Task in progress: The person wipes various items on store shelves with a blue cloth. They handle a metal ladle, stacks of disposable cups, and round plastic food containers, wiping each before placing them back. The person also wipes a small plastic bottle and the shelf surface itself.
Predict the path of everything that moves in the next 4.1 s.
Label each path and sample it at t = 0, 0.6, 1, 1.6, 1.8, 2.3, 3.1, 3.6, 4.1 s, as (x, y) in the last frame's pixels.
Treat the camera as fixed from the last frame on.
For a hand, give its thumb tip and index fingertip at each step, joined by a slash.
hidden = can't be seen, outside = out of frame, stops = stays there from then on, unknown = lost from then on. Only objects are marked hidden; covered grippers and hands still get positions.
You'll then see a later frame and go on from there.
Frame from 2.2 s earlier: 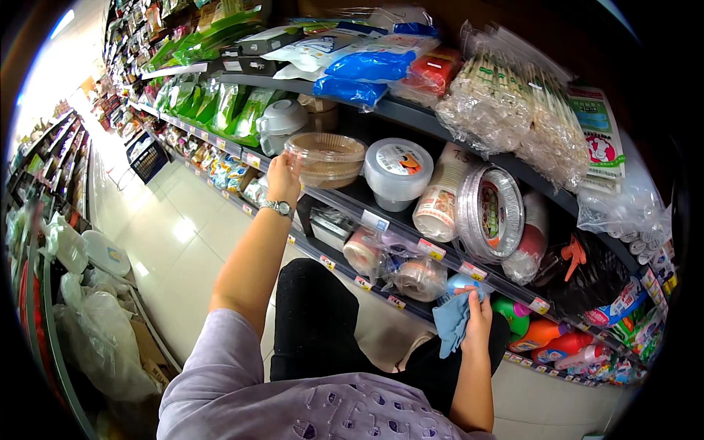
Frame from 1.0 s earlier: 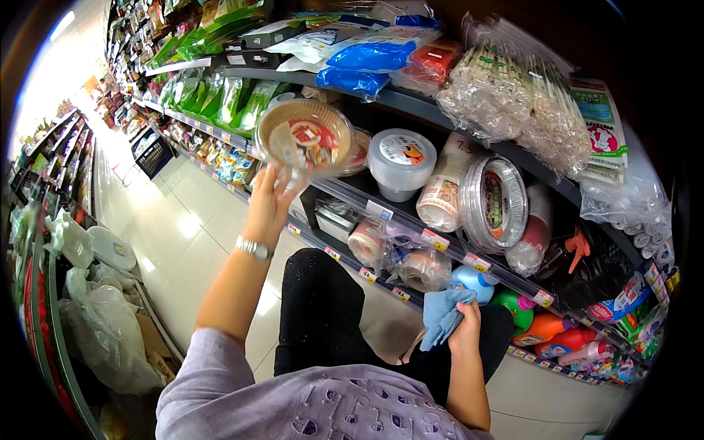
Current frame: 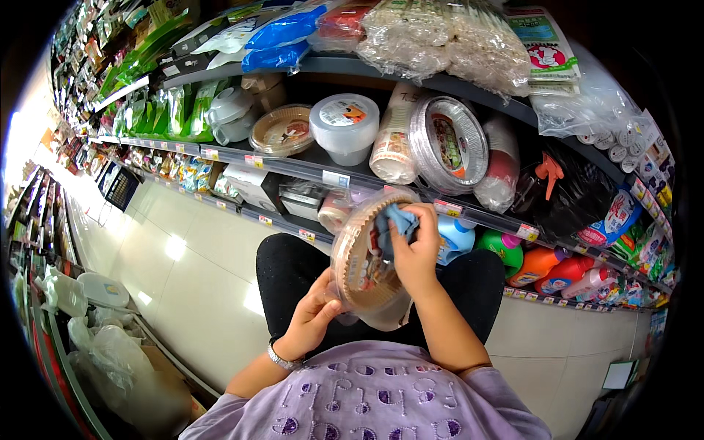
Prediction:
blue cloth: (394, 225) (407, 270) (414, 302) (440, 326) (440, 320) (453, 251) (375, 234) (482, 217) (452, 218)
round clear pack of brown paper liners: (376, 255) (324, 215) (370, 239) (387, 276) (386, 288) (371, 326) stops
round clear pack of brown paper liners: (285, 130) (285, 130) (285, 130) (278, 134) (260, 143) (308, 219) (376, 251) (363, 258) (375, 254)
left hand: (336, 305)/(349, 293) (289, 275)/(295, 278) (275, 229)/(290, 231) (261, 155)/(262, 155) (242, 181)/(241, 181) (278, 264)/(280, 270) (334, 301)/(340, 300) (300, 283)/(303, 288) (306, 276)/(316, 253)
right hand: (394, 223)/(404, 212) (412, 243)/(425, 218) (415, 262)/(413, 244) (435, 288)/(438, 271) (428, 288)/(434, 276) (463, 257)/(473, 225) (387, 267)/(364, 243) (493, 237)/(503, 216) (442, 237)/(458, 215)

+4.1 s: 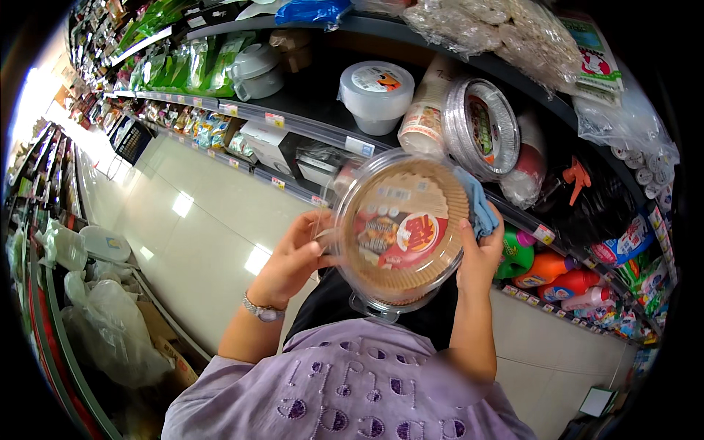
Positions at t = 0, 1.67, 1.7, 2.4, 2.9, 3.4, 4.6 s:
blue cloth: (476, 203) (415, 185) (422, 188) (421, 255) (428, 254) (481, 245) (445, 249)
round clear pack of brown paper liners: (385, 305) (385, 305) (385, 305) (385, 305) (385, 305) (385, 305) (285, 65)
round clear pack of brown paper liners: (400, 228) (332, 215) (326, 209) (300, 79) (311, 88) stops
left hand: (321, 244)/(332, 219) (310, 256)/(309, 220) (306, 253)/(306, 219) (293, 85)/(294, 93) (298, 101)/(293, 111) (342, 214)/(341, 219) (255, 87)/(252, 91)
right hand: (464, 221)/(482, 201) (441, 216)/(426, 184) (446, 218)/(433, 186) (436, 267)/(433, 251) (443, 264)/(442, 247) (491, 261)/(496, 243) (458, 260)/(461, 243)

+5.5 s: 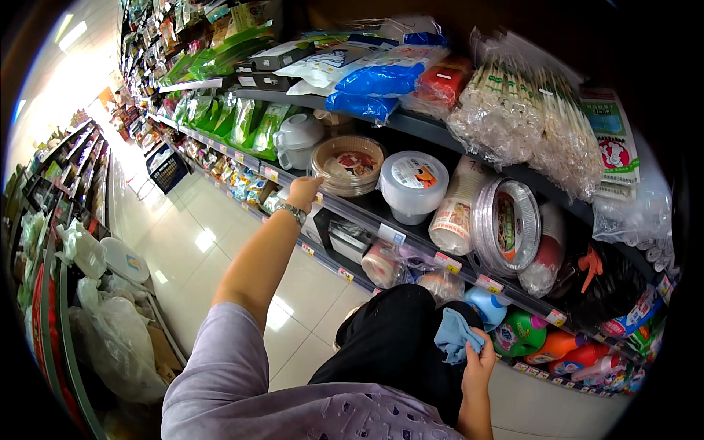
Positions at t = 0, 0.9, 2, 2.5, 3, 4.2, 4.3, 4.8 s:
blue cloth: (455, 335) (445, 329) (426, 303) (411, 332) (386, 341) (413, 363) stops
round clear pack of brown paper liners: (348, 162) (347, 161) (347, 268) (339, 282) (329, 278) (351, 158) stops
left hand: (323, 177)/(321, 185) (313, 173)/(311, 181) (304, 302)/(304, 314) (314, 323)/(314, 334) (317, 321)/(318, 331) (329, 181)/(329, 188) (328, 188)/(327, 192) (347, 227)/(348, 240)
right hand: (468, 344)/(471, 330) (459, 335)/(461, 322) (427, 271)/(430, 264) (407, 289)/(402, 288) (387, 302)/(376, 299) (427, 333)/(409, 331) stops

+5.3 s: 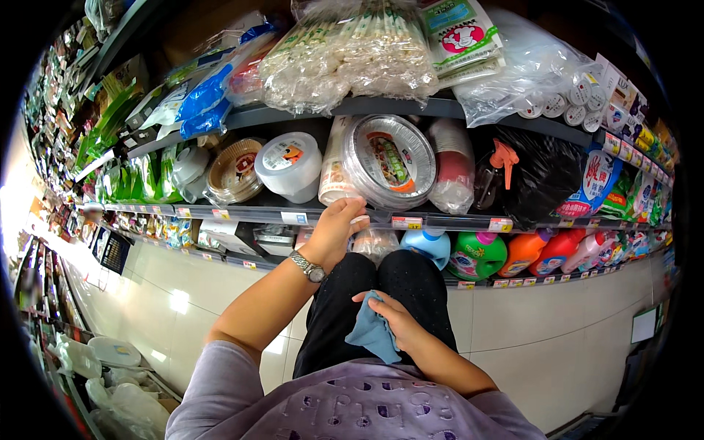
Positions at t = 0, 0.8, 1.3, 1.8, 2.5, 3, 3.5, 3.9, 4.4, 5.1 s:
blue cloth: (373, 329) (403, 298) (376, 323) (364, 325) (377, 323) (393, 307) (502, 212) (514, 208) (448, 303) (388, 289)
pack of round foil trays: (388, 162) (387, 186) (238, 214) (217, 155) (231, 159) stops
clear spray bottle with orange trigger: (493, 177) (493, 177) (493, 177) (493, 177) (493, 177) (493, 177) (492, 177) (504, 185) (400, 294) (372, 290)
left hand: (359, 200)/(362, 204) (338, 226)/(336, 231) (223, 265)/(225, 261) (202, 180)/(203, 182) (215, 187)/(207, 180) (252, 233)/(243, 214) (353, 324)/(357, 314) (337, 314)/(341, 310) (355, 322)/(401, 286) (361, 339)/(385, 284)
right hand: (370, 301)/(357, 301) (403, 279)/(405, 271) (374, 304)/(374, 300) (362, 305)/(360, 305) (374, 301)/(371, 302) (390, 284)/(387, 284) (507, 190)/(516, 195) (520, 186)/(523, 191) (457, 265)/(447, 276) (393, 281)/(391, 269)

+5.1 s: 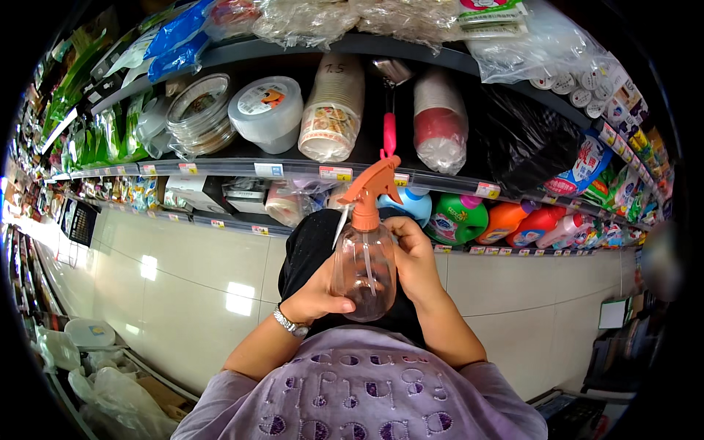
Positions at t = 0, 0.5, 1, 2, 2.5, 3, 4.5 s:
blue cloth: (379, 250) (330, 236) (343, 226) (344, 229) (354, 236) stops
clear spray bottle with orange trigger: (365, 251) (389, 276) (411, 256) (448, 258) (451, 254) (452, 263) (461, 260)
left hand: (353, 308)/(374, 245) (374, 289)/(344, 256) (379, 296)/(345, 238) (353, 274)/(340, 237) (360, 281)/(351, 244) stops
right hand: (382, 241)/(379, 228) (393, 309)/(411, 214) (443, 232)/(452, 183) (498, 206)/(488, 187) (508, 231)/(509, 200) (501, 265)/(504, 221) (534, 246)/(519, 222)

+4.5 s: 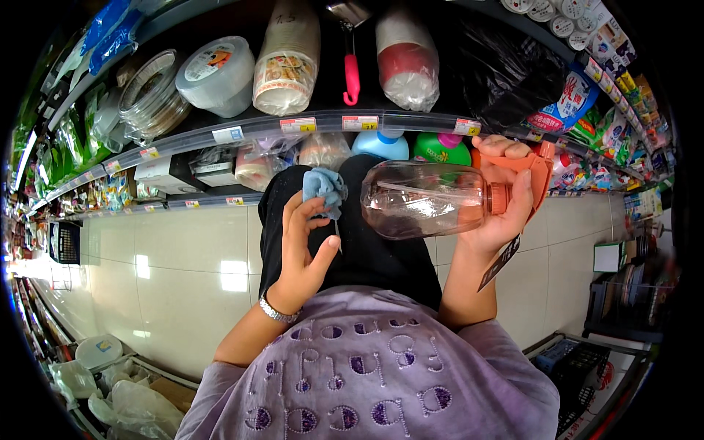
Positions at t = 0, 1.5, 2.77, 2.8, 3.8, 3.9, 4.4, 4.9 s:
blue cloth: (324, 190) (315, 196) (315, 200) (315, 200) (335, 192) (342, 195) (333, 206) (328, 225)
clear spray bottle with orange trigger: (445, 198) (465, 73) stops
left hand: (336, 237)/(322, 200) (324, 233)/(312, 203) (322, 234)/(312, 207) (322, 234)/(312, 207) (312, 231)/(319, 203) (318, 240)/(325, 206) (312, 233)/(317, 219) (314, 241)/(319, 221)
right hand: (529, 179)/(508, 152) (449, 72)/(468, 55) (491, 115)/(513, 120) (489, 115)/(510, 119) (375, 199)/(385, 169) (359, 205)/(368, 172) (355, 196)/(346, 176) (351, 220)/(353, 208)

